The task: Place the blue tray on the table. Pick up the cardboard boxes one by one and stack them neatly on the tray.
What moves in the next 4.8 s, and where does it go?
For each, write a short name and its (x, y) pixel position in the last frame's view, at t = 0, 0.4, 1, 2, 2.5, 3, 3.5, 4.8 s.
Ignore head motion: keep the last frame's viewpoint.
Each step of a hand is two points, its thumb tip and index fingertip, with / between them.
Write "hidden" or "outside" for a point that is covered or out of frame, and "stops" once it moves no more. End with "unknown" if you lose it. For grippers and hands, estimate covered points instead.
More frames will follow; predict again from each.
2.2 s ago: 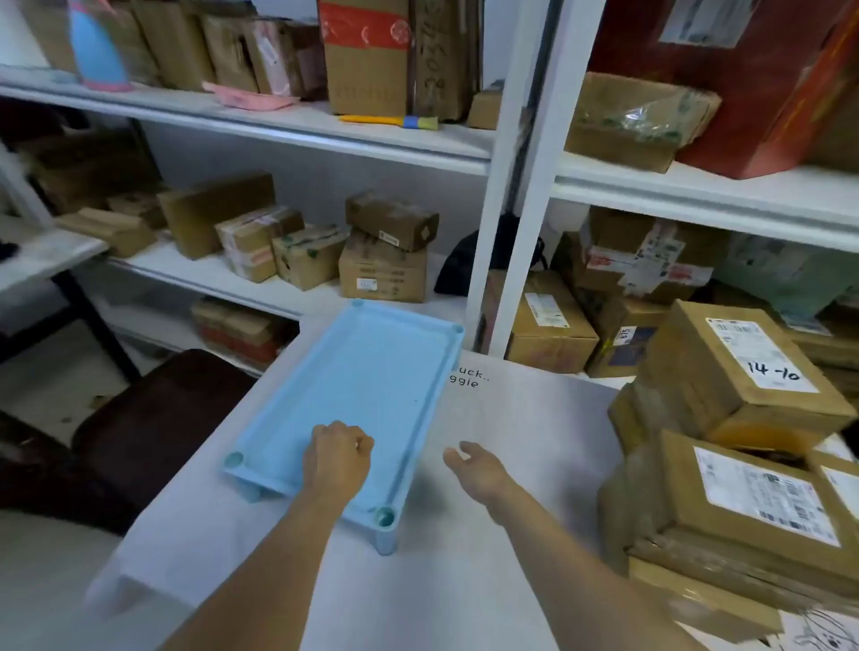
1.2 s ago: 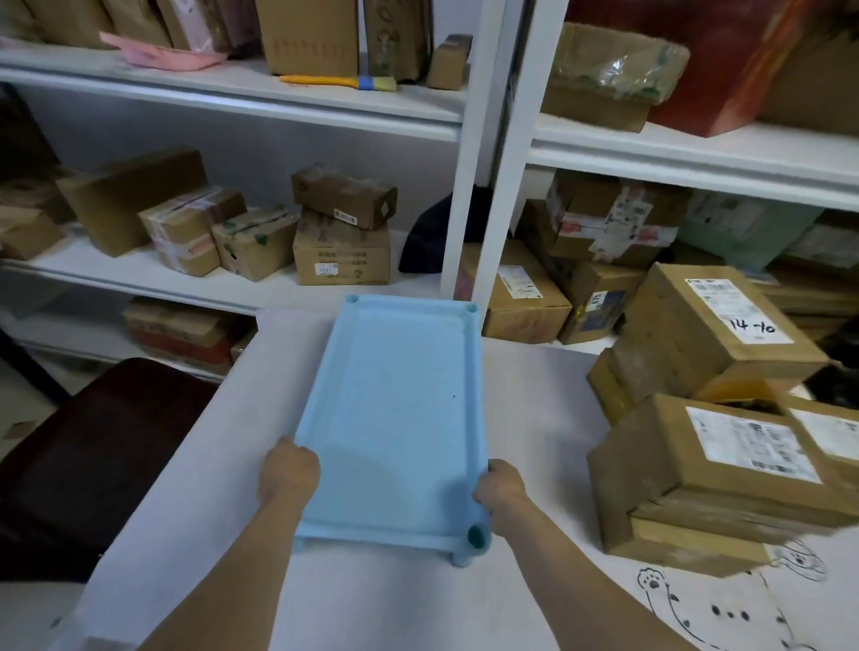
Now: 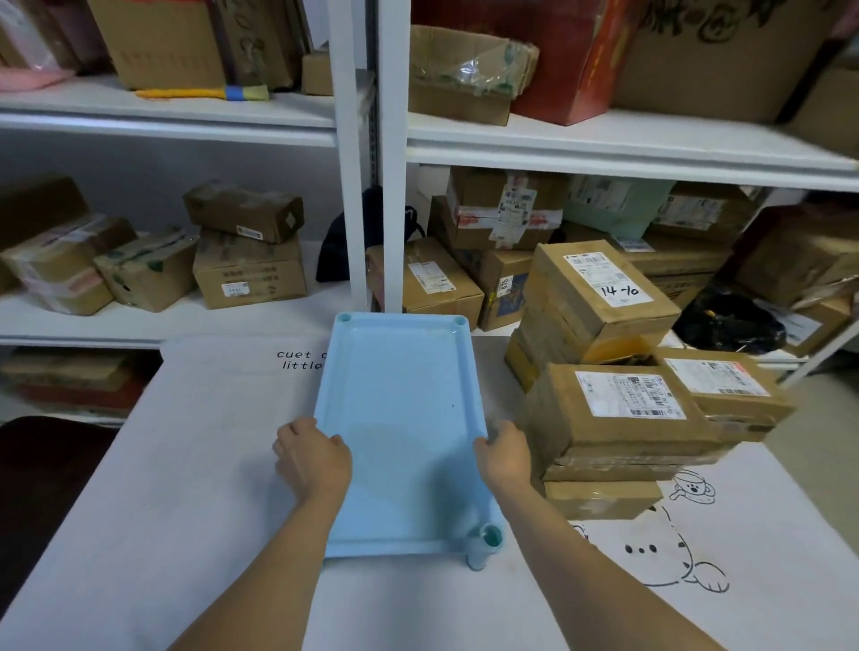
light blue plastic tray: (403, 423) (653, 458) stops
stained cardboard box with clear tape: (620, 419) (620, 419) (584, 416) (585, 355) (547, 352) (535, 346) (518, 334) (502, 358)
left hand: (328, 441)/(311, 427) (464, 364)/(467, 380) (559, 386)/(551, 409) (559, 286)/(572, 274) (507, 270)/(515, 264) (496, 265)/(484, 263) (463, 279)/(458, 288) (497, 329)/(480, 360)
right hand: (483, 438)/(485, 430) (571, 357)/(565, 351) (714, 401)/(705, 424) (682, 380)/(650, 392) (651, 380)/(623, 393) (648, 359)/(630, 389) (662, 316)/(630, 344) (619, 330)/(619, 298)

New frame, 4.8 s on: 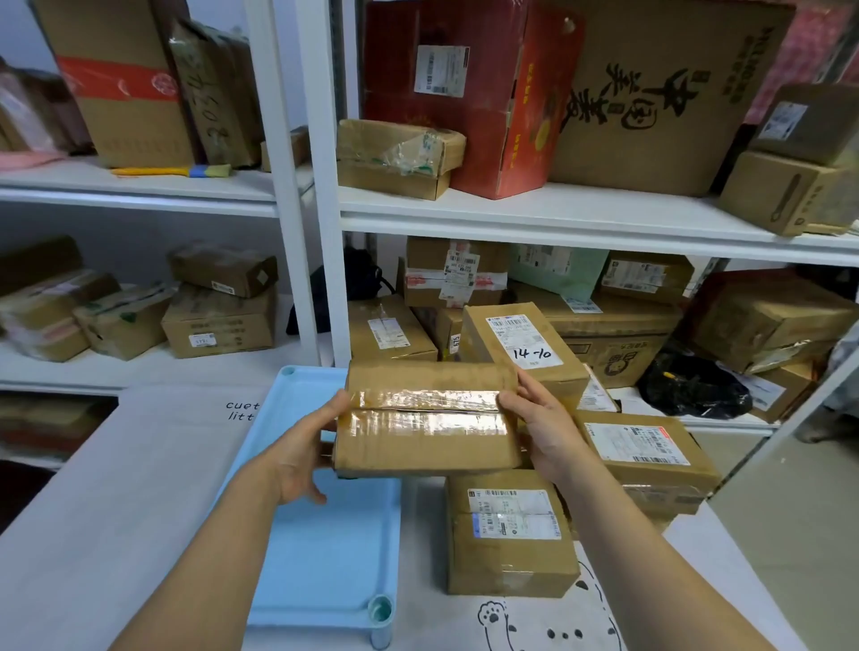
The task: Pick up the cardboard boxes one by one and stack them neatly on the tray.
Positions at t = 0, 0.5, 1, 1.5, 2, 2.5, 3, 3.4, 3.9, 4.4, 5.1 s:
stained cardboard box with clear tape: (427, 419) (393, 407) (403, 380) (383, 383) (387, 382) (419, 395) (397, 391) (348, 400) (328, 404) (327, 399) (328, 383)
left hand: (360, 394)/(363, 424) (331, 429)/(337, 418) (328, 368)/(331, 379) (338, 417)/(350, 395) (373, 452)/(358, 396) (369, 455)/(358, 417) (358, 405)/(326, 368) (333, 418)/(296, 394) (324, 430)/(316, 432) (253, 427)/(264, 409) (260, 419)/(264, 423)
right hand: (495, 394)/(502, 363) (467, 425)/(465, 397) (405, 433)/(481, 332) (448, 380)/(443, 346) (449, 392)/(444, 379) (429, 456)/(444, 415) (420, 436)/(416, 417) (388, 404)/(408, 398) (367, 377)/(398, 364) (378, 384)/(367, 409) (372, 380)/(381, 392)

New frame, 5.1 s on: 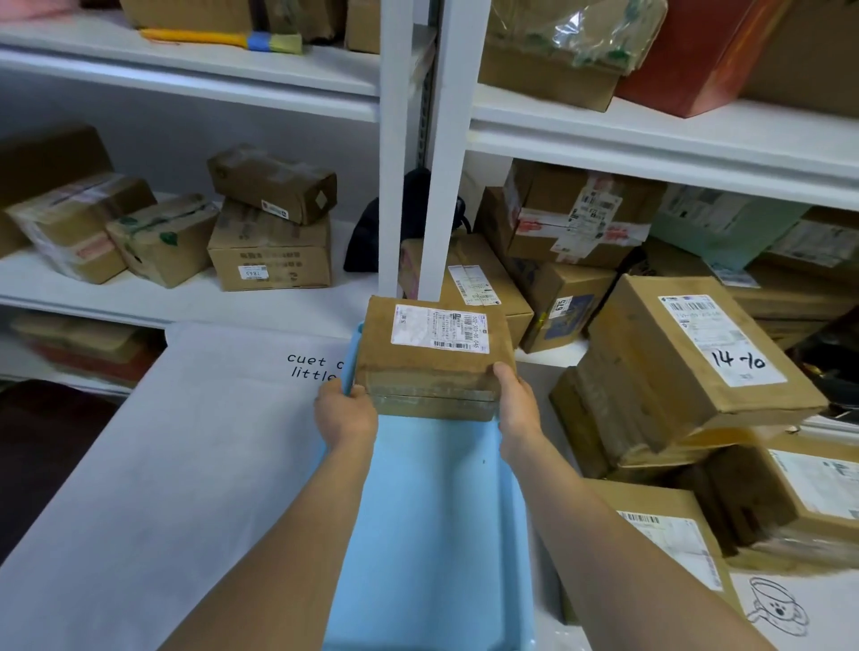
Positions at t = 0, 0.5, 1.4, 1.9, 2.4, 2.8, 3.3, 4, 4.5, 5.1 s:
stained cardboard box with clear tape: (432, 356) (440, 375) stops
yellow-taped cardboard box marked 14-10: (698, 360) (698, 360) (719, 356) (765, 360) (765, 401) (751, 418) (769, 416) (741, 454) (681, 416) (645, 391)
left hand: (351, 394)/(356, 399) (493, 378)/(520, 396) (606, 409)/(599, 409) (730, 391)/(699, 380) (753, 306)/(750, 279) (798, 371)/(803, 372) (793, 463)/(825, 387) (674, 465)/(715, 418) (718, 452)/(621, 374) (610, 428)/(621, 419)
right hand: (498, 365)/(499, 376) (662, 450)/(637, 453) (846, 411)/(737, 432) outside/(770, 456) outside/(755, 482) (830, 495)/(747, 483) (816, 507)/(762, 486) (858, 499)/(854, 504) outside outside/(776, 433)

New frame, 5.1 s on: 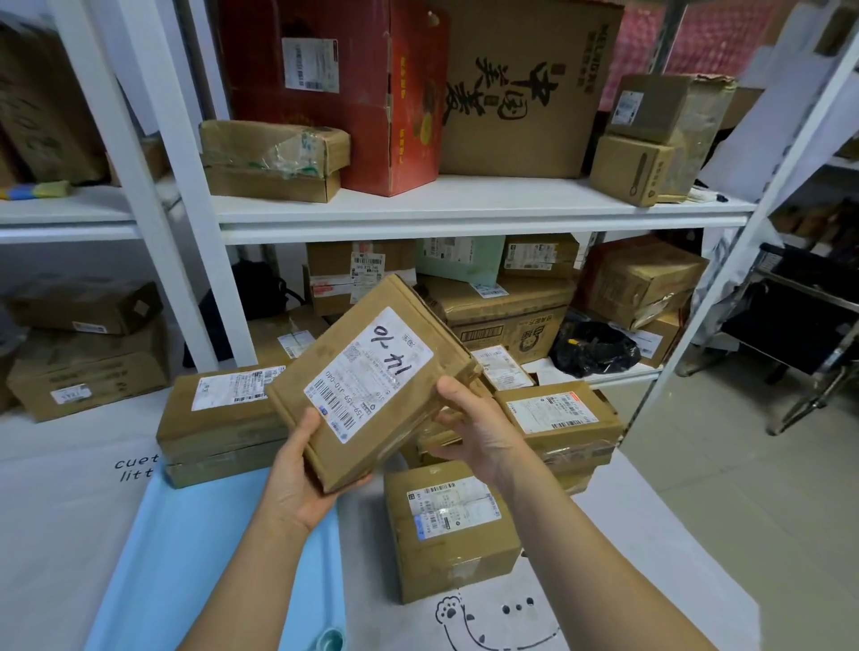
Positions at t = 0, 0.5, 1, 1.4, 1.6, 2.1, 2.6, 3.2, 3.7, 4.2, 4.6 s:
yellow-taped cardboard box marked 14-10: (373, 380) (383, 356) (363, 370) (362, 369) (362, 367) (363, 367) (374, 369) (381, 379) (371, 410) (364, 399) (317, 388)
left hand: (322, 408)/(340, 401) (289, 306)/(302, 295) (281, 320)/(295, 334) (313, 384)/(293, 344) (312, 402)/(297, 366) (310, 408)/(313, 397) (316, 402)/(312, 385) (261, 341)/(323, 343) (312, 340)/(306, 335) (313, 363)/(313, 368) (250, 374)/(284, 394)
right hand: (425, 384)/(429, 377) (387, 408)/(449, 326) (373, 431)/(426, 335) (391, 372)/(421, 333) (419, 351)/(412, 343) (404, 420)/(418, 359) (413, 410)/(412, 369) (456, 359)/(424, 374) (440, 340)/(403, 373) (405, 360)/(387, 383) (406, 356)/(392, 374)

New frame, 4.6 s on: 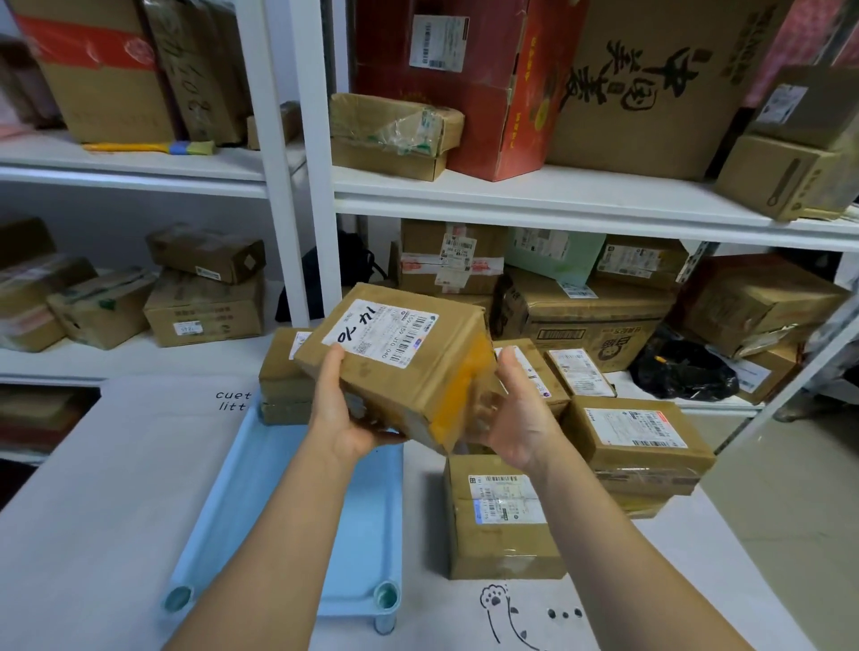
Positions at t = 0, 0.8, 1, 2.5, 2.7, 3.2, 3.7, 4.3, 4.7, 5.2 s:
yellow-taped cardboard box marked 14-10: (400, 362) (341, 442) (317, 457) (281, 441) stops
square cardboard box with blue-marked label: (501, 514) (501, 514) (501, 514) (501, 514) (507, 508) (513, 499) (541, 481) (523, 424) (508, 424) (481, 407)
left hand: (351, 338)/(372, 362) (250, 430)/(268, 438) (230, 451)/(246, 458) (423, 432)/(426, 433) (460, 486)/(461, 497) (468, 511)/(467, 521) (461, 462)/(461, 443) (471, 382)/(448, 371) (448, 331)/(445, 339) (436, 337)/(406, 319)
right hand: (499, 346)/(476, 361) (391, 431)/(384, 443) (362, 443)/(358, 454) (511, 457)/(503, 453) (559, 505)/(554, 509) (562, 513)/(558, 520) (588, 452)/(594, 468) (593, 409)/(575, 449) (542, 427)/(530, 458) (524, 414)/(506, 446)

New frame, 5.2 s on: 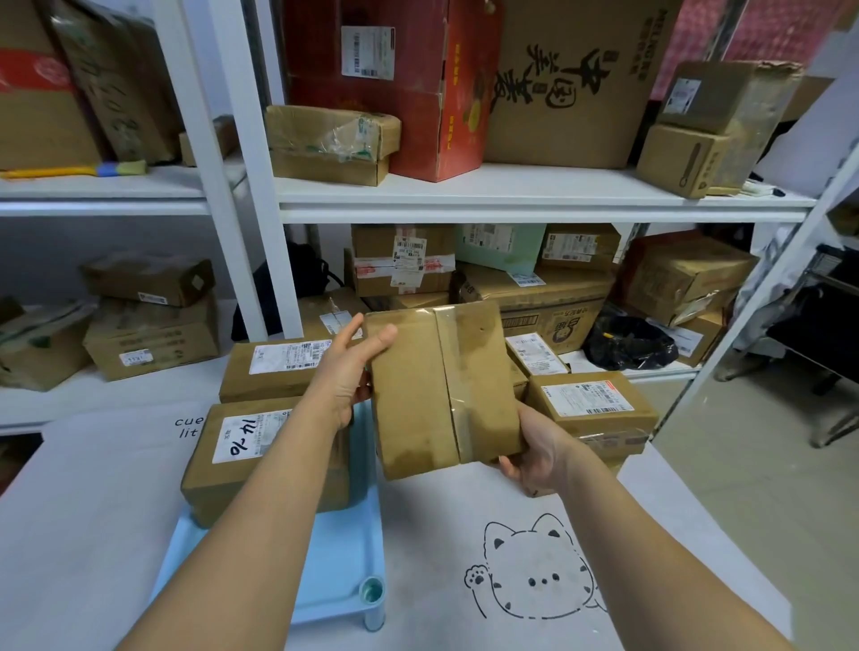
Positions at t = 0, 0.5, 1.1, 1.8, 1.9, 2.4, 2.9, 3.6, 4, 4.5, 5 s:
square cardboard box with blue-marked label: (443, 389) (420, 372) (437, 380) (451, 368) (457, 366) (461, 350) (440, 354) (422, 360) (451, 364) (454, 371) (437, 361)
left hand: (396, 331)/(367, 319) (354, 326)/(346, 352) (351, 321)/(367, 352) (342, 343)/(358, 353) (348, 341)/(359, 354) (427, 343)/(438, 343) (400, 352)/(421, 350) (439, 393)/(375, 369) (440, 429)/(389, 356) (419, 383)/(401, 355) (374, 368)/(395, 365)
right hand: (487, 396)/(474, 428) (502, 363)/(479, 403) (499, 366)/(468, 413) (492, 366)/(482, 397) (489, 372)/(490, 396) (457, 372)/(503, 361) (498, 370)/(474, 334) (465, 377)/(436, 363) (545, 332)/(517, 326) (530, 324)/(514, 327) (504, 339)/(506, 328)

